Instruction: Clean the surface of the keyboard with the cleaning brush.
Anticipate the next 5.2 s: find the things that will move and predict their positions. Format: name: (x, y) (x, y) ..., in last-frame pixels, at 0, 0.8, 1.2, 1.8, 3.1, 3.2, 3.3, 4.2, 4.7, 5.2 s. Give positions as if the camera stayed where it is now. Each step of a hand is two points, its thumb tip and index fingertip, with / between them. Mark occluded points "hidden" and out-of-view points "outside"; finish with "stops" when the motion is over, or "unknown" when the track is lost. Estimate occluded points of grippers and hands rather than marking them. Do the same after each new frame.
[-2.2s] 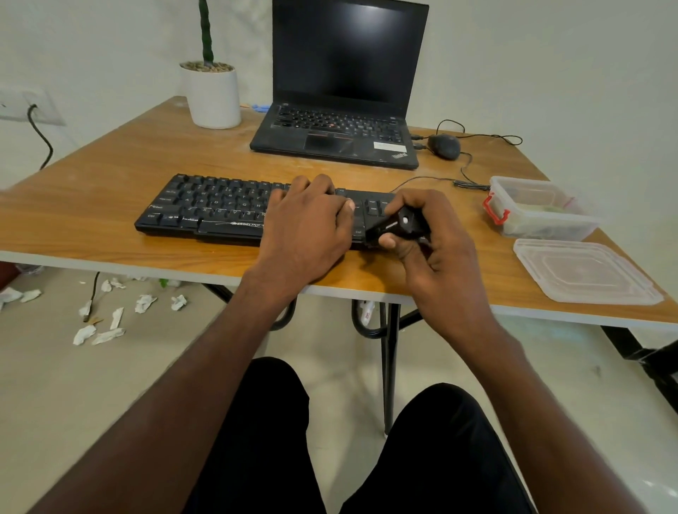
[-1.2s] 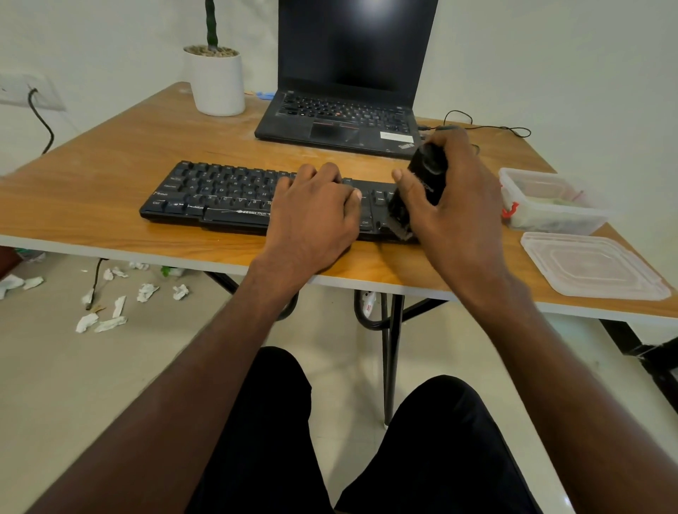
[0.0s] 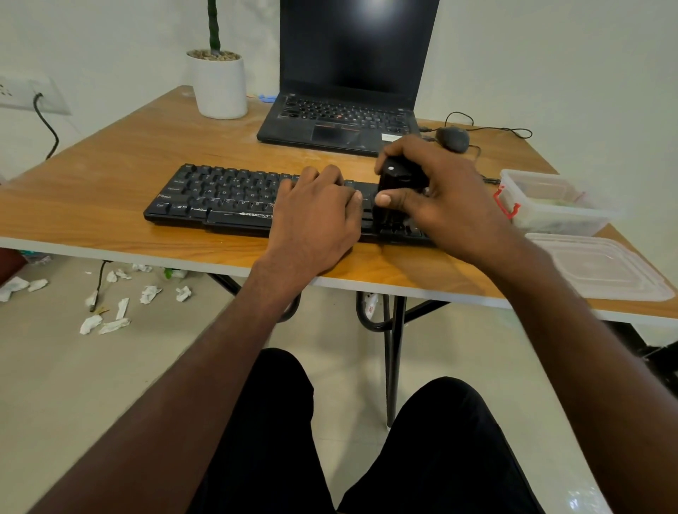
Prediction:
black cleaning brush: (397, 191) (425, 188) (415, 183) (408, 192) (151, 152) (149, 141) (137, 152) (210, 168) (172, 151) (208, 156)
left hand: (355, 192)/(344, 203) (355, 191)/(346, 197) (354, 190)/(346, 196) (186, 150)/(183, 145) (187, 233)/(173, 144) (188, 232)/(175, 148) (188, 233)/(179, 153) stops
right hand: (377, 199)/(375, 166) (408, 181)/(417, 152) (388, 182)/(402, 152) (387, 192)/(420, 155) (130, 163)/(94, 107) (125, 152)/(90, 95) (123, 158)/(87, 102) (187, 143)/(175, 120) (166, 162)/(145, 94) (208, 167)/(173, 107)

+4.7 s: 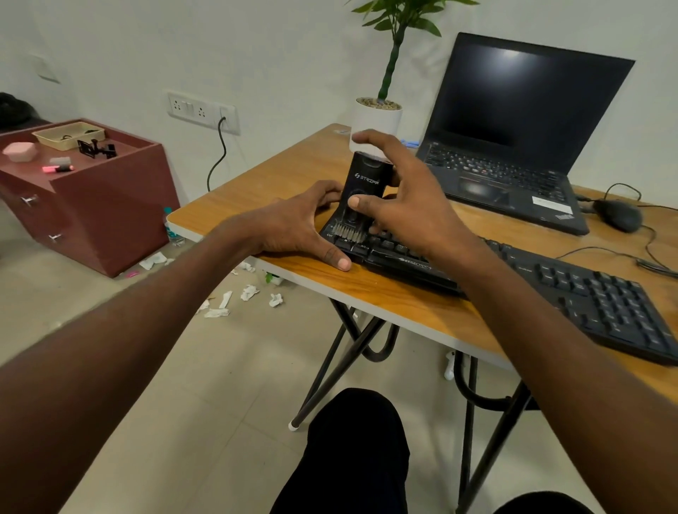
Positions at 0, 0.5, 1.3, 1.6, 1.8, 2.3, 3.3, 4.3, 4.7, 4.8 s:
black cleaning brush: (361, 194) (386, 201) (412, 214) (415, 207) (409, 216) (442, 220) (365, 195) (350, 199) (368, 215) (372, 208)
right hand: (353, 202)/(357, 143) (384, 212)/(369, 154) (404, 218)/(378, 164) (411, 218)/(385, 170) (409, 220)/(378, 184) (438, 227)/(406, 195) (353, 204)/(336, 148) (343, 204)/(320, 160) (368, 227)/(342, 176) (366, 223)/(344, 167)

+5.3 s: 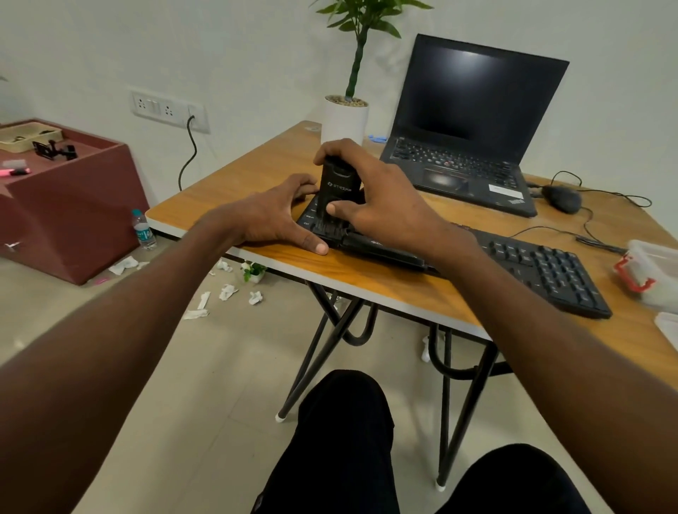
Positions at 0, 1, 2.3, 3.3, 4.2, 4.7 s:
black cleaning brush: (337, 193) (424, 218) (447, 213) (419, 203) (522, 228) (499, 230)
left hand: (326, 252)/(320, 182) (325, 252)/(321, 184) (346, 253)/(331, 176) (389, 246)/(354, 180) (389, 244)/(373, 215) (417, 252)/(413, 236)
right hand: (335, 214)/(320, 166) (419, 223)/(399, 183) (437, 224)/(430, 171) (414, 217)/(396, 178) (511, 244)/(501, 195) (493, 241)/(473, 199)

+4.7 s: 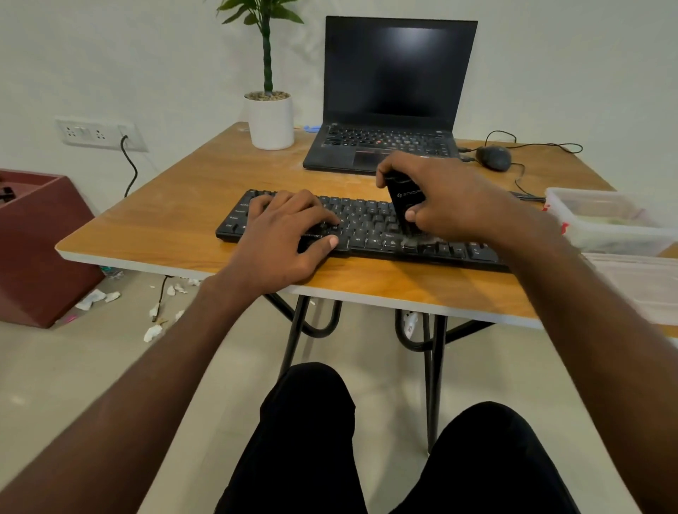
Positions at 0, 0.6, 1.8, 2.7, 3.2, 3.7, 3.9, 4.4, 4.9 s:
black cleaning brush: (406, 201) (380, 213) (421, 203) (460, 216) (509, 220) (556, 221) (529, 213) (465, 202) (449, 193)
left hand: (332, 237)/(333, 222) (332, 236)/(335, 221) (331, 235)/(335, 221) (339, 229)/(334, 222) (389, 229)/(379, 215) (387, 229)/(381, 216) (379, 228)/(375, 215) stops
right hand: (404, 213)/(376, 175) (377, 229)/(352, 185) (419, 218)/(390, 175) (453, 222)/(484, 168) (489, 221)/(523, 173) (534, 223)/(574, 176) (513, 231)/(547, 178) (468, 220)/(474, 161) (444, 203)/(447, 149)

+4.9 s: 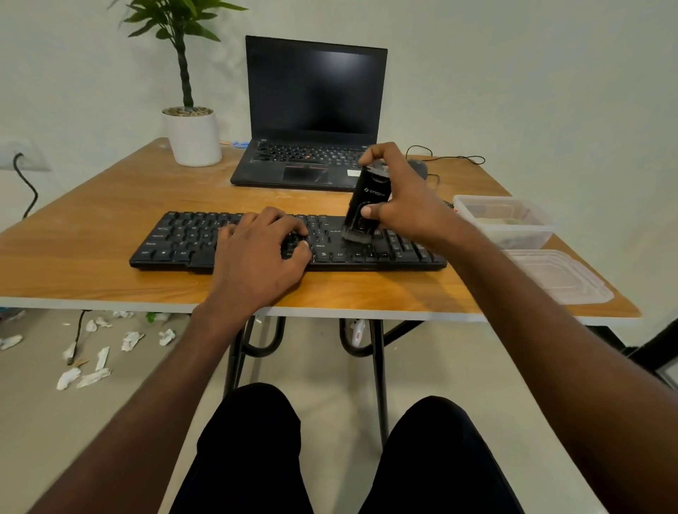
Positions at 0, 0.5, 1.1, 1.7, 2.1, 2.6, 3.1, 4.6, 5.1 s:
black cleaning brush: (367, 203) (350, 213) (348, 202) (238, 208) (267, 215) (343, 220) (422, 200) (371, 238) (442, 235)
left hand: (305, 240)/(302, 228) (303, 242)/(302, 229) (295, 237)/(300, 223) (175, 220)/(177, 212) (163, 223)/(173, 215) (244, 217)/(242, 201) (316, 227)/(310, 226) (316, 231)/(311, 224) (393, 232)/(385, 216)
right hand: (363, 213)/(361, 164) (350, 223)/(342, 170) (348, 219)/(342, 164) (239, 224)/(214, 174) (265, 226)/(237, 180) (343, 231)/(332, 174) (424, 214)/(419, 162) (372, 258)/(373, 199) (442, 231)/(477, 201)

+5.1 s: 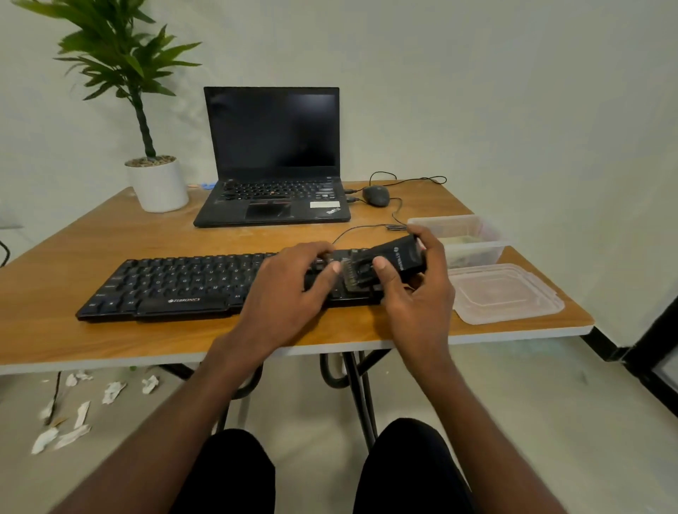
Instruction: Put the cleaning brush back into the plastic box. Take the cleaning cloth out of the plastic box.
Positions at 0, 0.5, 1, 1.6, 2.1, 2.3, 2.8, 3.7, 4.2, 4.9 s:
black cleaning brush: (386, 263) (396, 259) (388, 266) (389, 265) (389, 256) (407, 254) (499, 284) stops
pale yellow-green cleaning cloth: (458, 242) (458, 242) (458, 242) (458, 242) (458, 242) (458, 242) (458, 242) (458, 242) (458, 242) (407, 244)
left hand: (337, 265)/(334, 248) (368, 280)/(359, 244) (370, 293)/(364, 250) (368, 288)/(359, 245) (369, 281)/(359, 239) (396, 278)/(384, 240) (488, 291)/(469, 267) (450, 248)/(432, 234) (449, 248)/(433, 229) (377, 219)/(369, 210)
right hand: (383, 259)/(413, 227) (383, 256)/(419, 231) (373, 265)/(405, 237) (403, 253)/(413, 228) (405, 269)/(422, 226) (435, 260)/(452, 222) (529, 283)/(515, 270) (457, 233)/(457, 235) (454, 245)/(461, 235) (421, 221)/(399, 224)

